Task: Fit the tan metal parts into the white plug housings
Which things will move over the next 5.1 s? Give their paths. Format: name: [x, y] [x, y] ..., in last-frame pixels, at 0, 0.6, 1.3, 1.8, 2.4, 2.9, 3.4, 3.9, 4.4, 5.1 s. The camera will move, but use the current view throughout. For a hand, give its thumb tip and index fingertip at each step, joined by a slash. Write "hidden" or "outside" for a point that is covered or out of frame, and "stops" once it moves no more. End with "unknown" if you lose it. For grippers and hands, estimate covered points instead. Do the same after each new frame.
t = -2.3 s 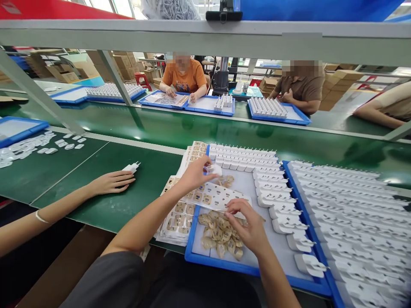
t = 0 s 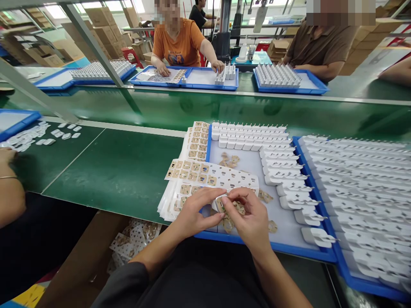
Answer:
white USB plug housing: [218, 204] [220, 204] [222, 207] [222, 209] [223, 208] [167, 165] [142, 162] [114, 159] stops
left hand: [223, 212]/[228, 192] [225, 215]/[225, 194] [228, 215]/[225, 199] [227, 216]/[227, 201] [226, 218]/[226, 198] [169, 170]/[163, 158] unknown
right hand: [227, 198]/[229, 200] [223, 203]/[224, 197] [228, 199]/[224, 199] [229, 201]/[226, 203] [229, 201]/[225, 200] [237, 201]/[234, 202] [235, 200]/[232, 203] [216, 169]/[211, 162] [218, 172]/[212, 169] [226, 182]/[224, 183]

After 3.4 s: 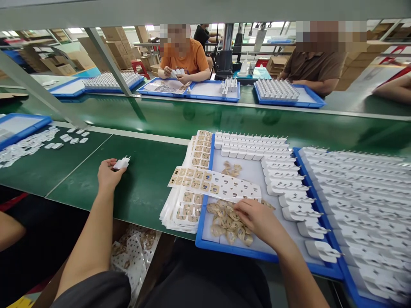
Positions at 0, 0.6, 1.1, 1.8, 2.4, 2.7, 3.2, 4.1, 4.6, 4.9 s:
white backing sheet with tan stickers: [215, 184] [214, 186] [215, 185] [218, 186] [218, 188] [218, 185] [206, 186] stops
white USB plug housing: [147, 169] [120, 165] stops
tan square sticker part: hidden hidden hidden [226, 190] [227, 188] [234, 185] [238, 188] [233, 187] [246, 193] [243, 196]
right hand: [238, 210]/[234, 212] [218, 178]/[214, 171] [222, 181]/[216, 177] [229, 190]/[227, 192] [228, 195]/[225, 186] [240, 186]/[236, 179] [240, 188]/[238, 187] [240, 183]/[238, 183] [254, 197]/[252, 198] [251, 198]/[249, 199]

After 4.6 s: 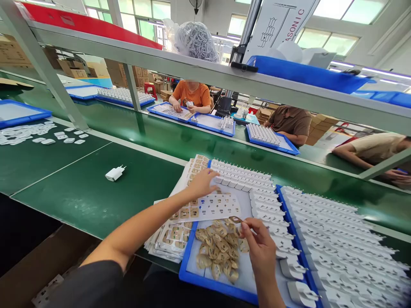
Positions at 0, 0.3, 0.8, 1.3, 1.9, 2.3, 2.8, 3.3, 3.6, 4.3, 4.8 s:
white USB plug housing: [218, 179] [221, 179] [205, 212] [211, 231] [212, 239] [212, 238] [212, 239] [213, 237] [213, 236] [213, 237] [218, 240]
tan square sticker part: [236, 220] [232, 224] [231, 227] [216, 244] [215, 241] [215, 241] [215, 241] [214, 240] [213, 239] [210, 240] [215, 245]
left hand: [218, 189]/[221, 178] [219, 182]/[224, 176] [200, 210]/[198, 198] [210, 241]/[212, 223] [215, 257]/[219, 228] [216, 257]/[218, 229] [215, 257]/[219, 228] [214, 256]/[220, 227] [214, 256]/[218, 227] [215, 255]/[212, 230] [219, 258]/[216, 234]
right hand: [243, 225]/[241, 226] [240, 226]/[238, 227] [234, 232]/[234, 231] [223, 238]/[224, 239] [223, 237]/[223, 239] [223, 237]/[223, 238] [223, 237]/[223, 239] [220, 236]/[221, 235] [219, 235]/[218, 235] [216, 234]/[211, 228] [218, 233]/[215, 235]

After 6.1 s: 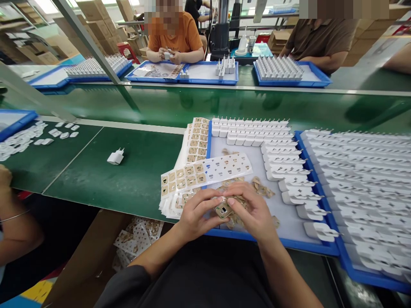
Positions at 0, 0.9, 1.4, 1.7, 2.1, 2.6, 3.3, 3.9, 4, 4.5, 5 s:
white backing sheet with tan stickers: [206, 172] [206, 172] [204, 172] [205, 172] [206, 176] [210, 180] [215, 176] stops
white USB plug housing: [223, 208] [134, 158] [121, 157] [118, 157] hidden hidden hidden hidden hidden hidden hidden
white USB plug housing: [231, 140] [231, 140] [231, 140] [231, 140] [231, 140] [231, 140] [231, 140] [234, 149] [224, 159] [214, 192] [218, 197]
tan square sticker part: hidden hidden hidden hidden hidden [202, 169] [230, 184] [235, 191] [235, 193] [217, 217] [227, 203]
left hand: [229, 220]/[224, 201] [140, 161]/[136, 155] [129, 159]/[123, 156] [179, 162]/[181, 156] [196, 170]/[200, 162] [201, 171]/[204, 162] [212, 154]/[213, 146] [234, 154]/[229, 146] [225, 163]/[219, 152] [217, 205]/[208, 186] [218, 207]/[217, 188]
right hand: [228, 198]/[223, 199] [254, 186]/[250, 183] [215, 167]/[210, 165] [207, 162]/[202, 161] [206, 165]/[200, 165] [204, 169]/[201, 171] [235, 183]/[234, 185] [240, 191]/[237, 192] [240, 192]/[238, 193] [223, 212]/[223, 215] [235, 196]/[236, 197]

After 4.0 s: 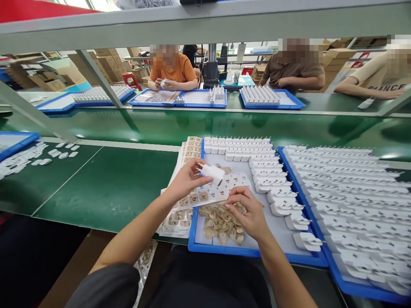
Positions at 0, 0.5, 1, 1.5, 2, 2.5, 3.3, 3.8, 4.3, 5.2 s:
white USB plug housing: [213, 173] [204, 204] [208, 209] [207, 210] [206, 210] [206, 210] [207, 210] [209, 211] [210, 214] [171, 186]
tan square sticker part: [223, 204] [206, 227] [216, 214] [213, 212] [211, 212] [210, 212] [210, 212] [212, 215] [213, 219] [171, 187]
left hand: [214, 177]/[209, 167] [207, 217]/[199, 199] [208, 219]/[207, 200] [210, 221]/[210, 200] [210, 221]/[210, 202] [209, 221]/[209, 202] [208, 221]/[204, 207] [211, 221]/[208, 211] [212, 223]/[210, 216] [176, 192]/[167, 176]
right hand: [228, 203]/[226, 205] [211, 222]/[212, 225] [223, 206]/[223, 208] [219, 205]/[221, 207] [217, 206]/[219, 207] [214, 205]/[216, 207] [214, 202]/[205, 198] [214, 204]/[207, 202] [215, 209]/[209, 205] [235, 207]/[232, 205]

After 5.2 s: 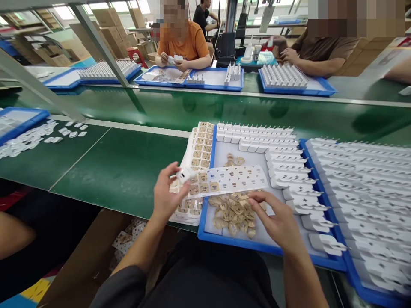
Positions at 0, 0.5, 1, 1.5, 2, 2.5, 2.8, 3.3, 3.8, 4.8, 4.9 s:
white backing sheet with tan stickers: [219, 181] [217, 181] [212, 183] [220, 190] [223, 191] [223, 192] [223, 191] [220, 183] [221, 188] stops
white USB plug housing: [184, 176] [124, 154] [123, 157] stops
white USB plug housing: [243, 145] [243, 145] [243, 145] [243, 145] [243, 145] [243, 145] [243, 145] [243, 145] [246, 146] [221, 204] [220, 205]
tan square sticker part: hidden [214, 186] [214, 189] [224, 195] [226, 196] [227, 196] [227, 196] [249, 193] [249, 199] [226, 221] [225, 222]
left hand: [186, 181]/[178, 164] [128, 154]/[118, 154] [205, 186]/[208, 164] [216, 194]/[223, 179] [217, 195]/[225, 177] [218, 196]/[226, 179] [217, 196]/[226, 179] [216, 183]/[220, 162] [244, 147]/[250, 142] [219, 213]/[223, 194] [221, 216]/[223, 195]
right hand: [251, 202]/[248, 201] [236, 182]/[231, 178] [219, 170]/[214, 167] [224, 192]/[220, 193] [227, 194]/[226, 195] [227, 196]/[225, 192] [228, 196]/[222, 193] [257, 194]/[254, 194] [257, 203]/[252, 203] [231, 218]/[229, 220] [232, 217]/[230, 219]

